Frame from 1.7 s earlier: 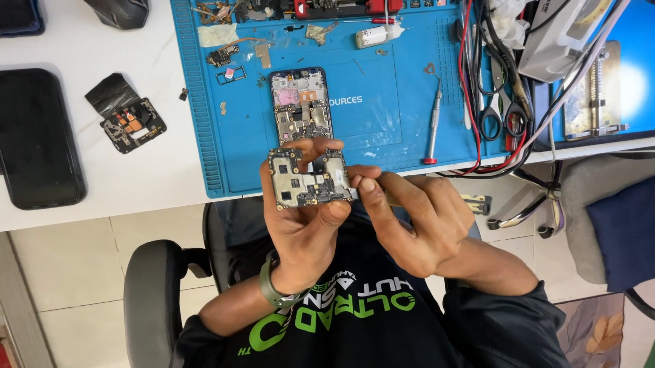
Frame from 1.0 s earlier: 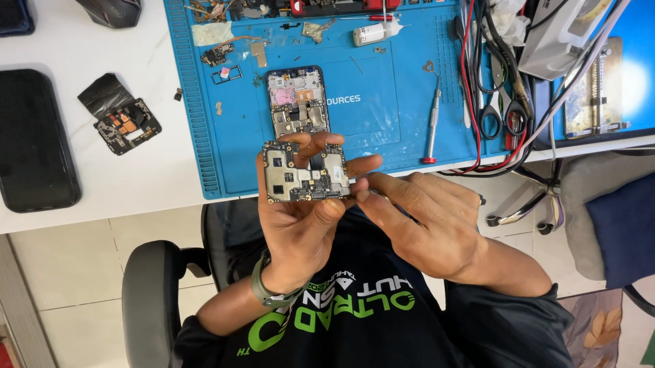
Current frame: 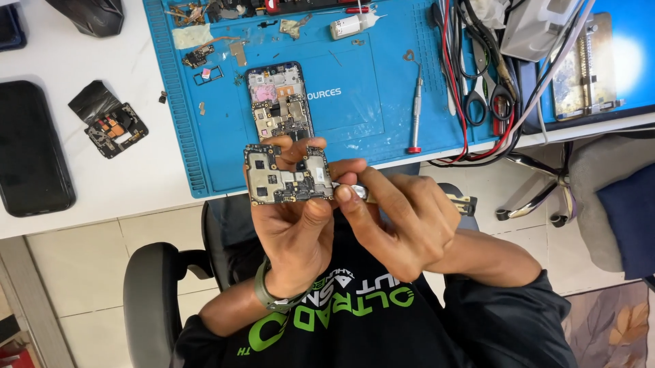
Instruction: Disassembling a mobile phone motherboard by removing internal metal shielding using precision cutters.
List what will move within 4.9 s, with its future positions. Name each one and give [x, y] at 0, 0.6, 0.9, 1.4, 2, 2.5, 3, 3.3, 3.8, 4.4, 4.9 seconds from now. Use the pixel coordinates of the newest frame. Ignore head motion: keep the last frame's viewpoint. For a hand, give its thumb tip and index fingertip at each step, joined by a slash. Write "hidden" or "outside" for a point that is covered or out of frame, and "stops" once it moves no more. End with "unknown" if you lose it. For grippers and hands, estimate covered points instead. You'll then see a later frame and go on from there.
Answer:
phone motherboard: [289, 180] [294, 188] [294, 190] [291, 193] [289, 195] [298, 196] [314, 197] [317, 201] [317, 200] [320, 199] [328, 195]
beige utility knife: [407, 198] hidden hidden hidden [400, 216] [383, 214] [369, 212] hidden hidden hidden hidden
left hand: [319, 201]/[288, 143] [322, 213]/[303, 157] [320, 217]/[297, 157] [319, 224]/[296, 159] [320, 218]/[291, 161] [322, 228]/[306, 153] [331, 216]/[302, 141] [334, 217]/[307, 150] [331, 215]/[319, 156] [335, 214]/[325, 157] [340, 208]/[333, 150]
right hand: [355, 190]/[344, 187] [359, 210]/[355, 201] [360, 215]/[355, 201] [363, 217]/[355, 204] [358, 218]/[352, 208] [379, 223]/[376, 210] [376, 221]/[382, 207] [370, 213]/[376, 197] [361, 212]/[372, 196] [356, 208]/[374, 193] [365, 203]/[373, 195]

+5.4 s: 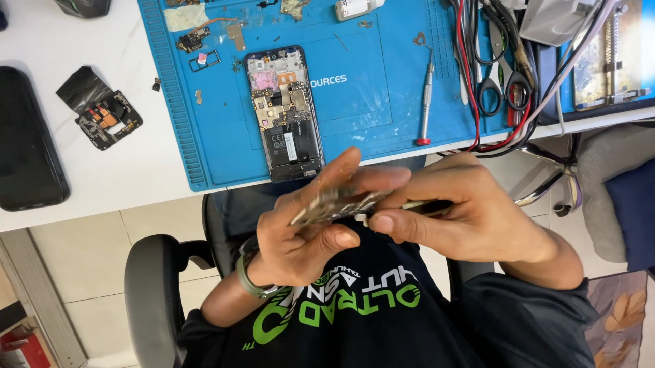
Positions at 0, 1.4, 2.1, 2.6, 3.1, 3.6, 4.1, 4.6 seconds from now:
phone motherboard: [336, 208] [313, 182] [320, 197] [317, 188] [326, 214] [330, 217] [270, 179] [259, 179]
beige utility knife: [420, 206] [440, 71] [454, 54] [448, 92] stops
small metal shield piece: [361, 218] [376, 70] stops
left hand: [344, 234]/[347, 155] [249, 180]/[337, 127] [248, 193]/[377, 162] [240, 173]/[336, 145] [303, 281]/[335, 160] [329, 264]/[328, 172] [282, 212]/[265, 127] [283, 213]/[267, 137]
right hand: [380, 224]/[389, 227] [406, 67]/[441, 75] [431, 60]/[447, 4] [360, 264]/[398, 168] [350, 249]/[382, 180] [355, 258]/[383, 178] [347, 222]/[360, 164] [345, 177]/[338, 169]

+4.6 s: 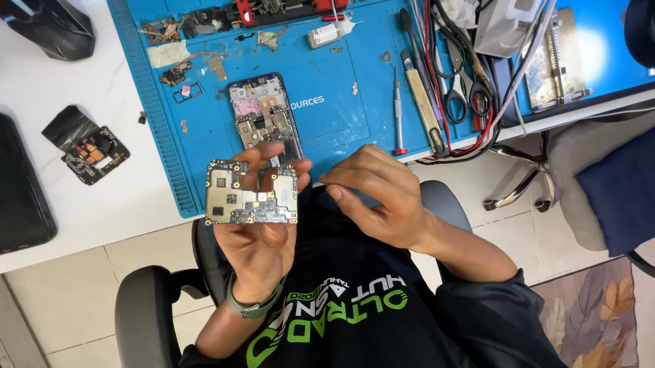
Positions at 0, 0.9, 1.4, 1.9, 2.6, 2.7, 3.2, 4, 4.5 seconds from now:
phone motherboard: [251, 197] [254, 203] [250, 210] [242, 221] [219, 271] [223, 274] [237, 276] [245, 300] [251, 306]
blue-handled precision cutters: hidden hidden hidden outside [362, 260] [357, 260] [367, 245] [363, 267] [367, 270]
left hand: [276, 227]/[255, 158] [270, 236]/[263, 160] [268, 247]/[261, 163] [266, 260]/[249, 177] [259, 294]/[240, 226] [265, 292]/[244, 233] [284, 285]/[258, 237] [297, 305]/[275, 274] [311, 294]/[274, 278]

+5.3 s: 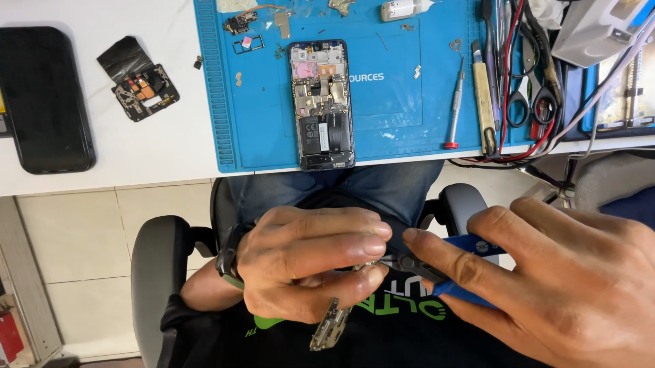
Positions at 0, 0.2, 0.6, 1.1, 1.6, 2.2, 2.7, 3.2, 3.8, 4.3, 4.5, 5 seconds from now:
phone motherboard: [336, 312] [340, 315] [330, 325] [336, 327] [314, 248] [338, 202] [351, 194] [377, 188] [415, 167] [368, 188] [366, 197] [368, 253]
blue-handled precision cutters: [450, 269] [454, 270] [448, 276] [459, 281] [460, 246] [452, 227] [456, 223] [461, 219] [457, 180] [442, 227] [438, 233] [414, 262]
left hand: [378, 277]/[369, 285] [383, 278]/[374, 284] [379, 266]/[363, 288] [388, 273]/[369, 290] [370, 256]/[356, 223] [349, 255]/[377, 196] [358, 248]/[380, 217] [384, 251]/[349, 133] [411, 231]/[350, 108] [391, 234]/[374, 123] [393, 245]/[377, 141] [362, 293]/[394, 211]
right hand: [443, 302]/[412, 232] [448, 309]/[414, 232] [435, 313]/[408, 234] [438, 300]/[408, 243] [449, 275]/[423, 236] [447, 269]/[422, 191] [451, 261]/[434, 191] [445, 253]/[444, 186] [468, 188]/[433, 188] [427, 260]/[431, 192] [428, 267]/[421, 194] [415, 293]/[382, 271]

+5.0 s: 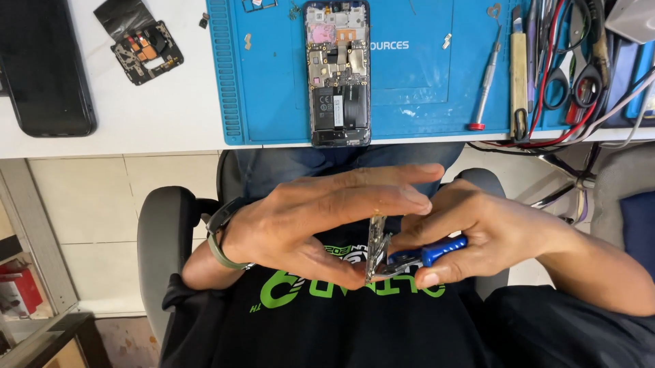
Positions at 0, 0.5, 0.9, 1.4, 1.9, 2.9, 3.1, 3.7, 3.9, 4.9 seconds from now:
phone motherboard: [377, 243] [389, 234] [371, 220] [357, 224] [360, 220] [365, 221] [367, 220] [364, 206] [362, 203] [351, 194]
blue-handled precision cutters: [425, 255] [424, 255] [434, 244] [451, 253] [448, 250] [448, 250] [449, 250] [445, 238] [445, 232] [430, 220]
left hand: [368, 287]/[409, 201] [389, 277]/[385, 197] [395, 274]/[352, 192] [372, 285]/[355, 215] [372, 285]/[356, 218] [375, 289]/[372, 218] [376, 288]/[374, 217] [374, 267]/[345, 210] [377, 275]/[343, 207] [372, 252]/[354, 182]
right hand: [425, 288]/[389, 261] [439, 263]/[405, 279] [438, 269]/[400, 243] [446, 296]/[442, 199] [439, 287]/[433, 211] [441, 295]/[434, 204] [440, 294]/[435, 205] [427, 270]/[438, 193] [427, 268]/[431, 187] [396, 249]/[407, 167]

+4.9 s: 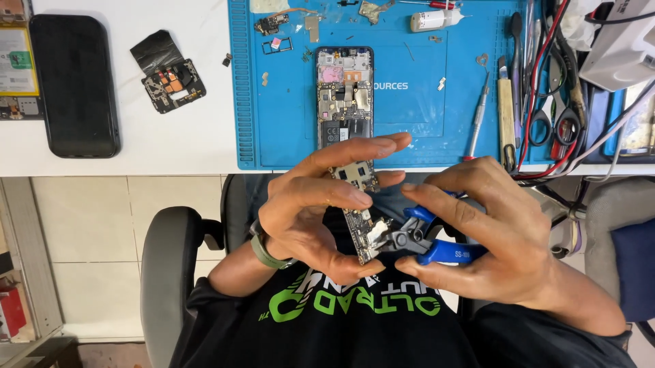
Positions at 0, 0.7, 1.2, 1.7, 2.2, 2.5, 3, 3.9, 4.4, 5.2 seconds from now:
phone motherboard: [360, 212] [363, 205] [349, 218] [364, 179] [418, 129] stops
blue-handled precision cutters: [432, 237] [434, 237] [474, 266] [525, 120] [525, 117] [498, 94] [514, 107] [300, 248] [355, 216] [477, 122]
left hand: [379, 265]/[367, 199] [391, 258]/[371, 199] [349, 264]/[348, 217] [387, 219]/[358, 150] [427, 159]/[426, 112] [433, 91]/[426, 87] [429, 70]/[437, 71] [205, 174]/[206, 171] [186, 141]/[179, 137] [219, 145]/[219, 133]
right hand: [400, 265]/[410, 189] [398, 256]/[414, 196] [465, 298]/[437, 231] [501, 133]/[508, 109] [492, 119]/[513, 100] [475, 100]/[505, 80] [488, 114]/[516, 88] [289, 265]/[288, 234] [339, 222]/[351, 208] [445, 139]/[464, 96]

